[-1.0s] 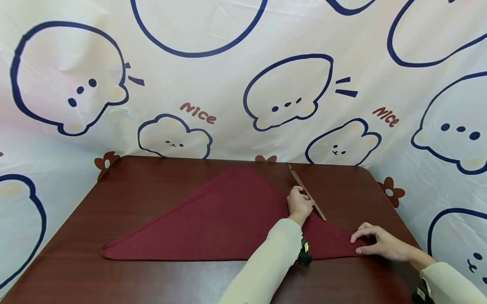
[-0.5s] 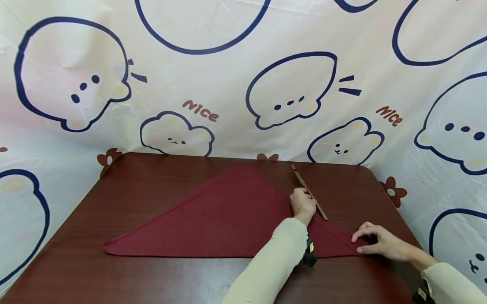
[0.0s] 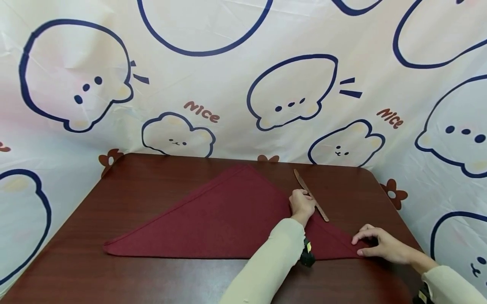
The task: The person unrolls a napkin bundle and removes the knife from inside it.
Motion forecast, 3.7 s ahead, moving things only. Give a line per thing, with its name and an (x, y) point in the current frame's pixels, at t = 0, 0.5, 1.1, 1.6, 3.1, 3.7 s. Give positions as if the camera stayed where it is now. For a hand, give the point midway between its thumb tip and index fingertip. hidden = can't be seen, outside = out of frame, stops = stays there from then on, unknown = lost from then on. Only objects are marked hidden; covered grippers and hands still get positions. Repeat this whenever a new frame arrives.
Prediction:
left hand: (307, 195) (306, 194) (305, 192) (301, 193) (260, 196) (232, 194)

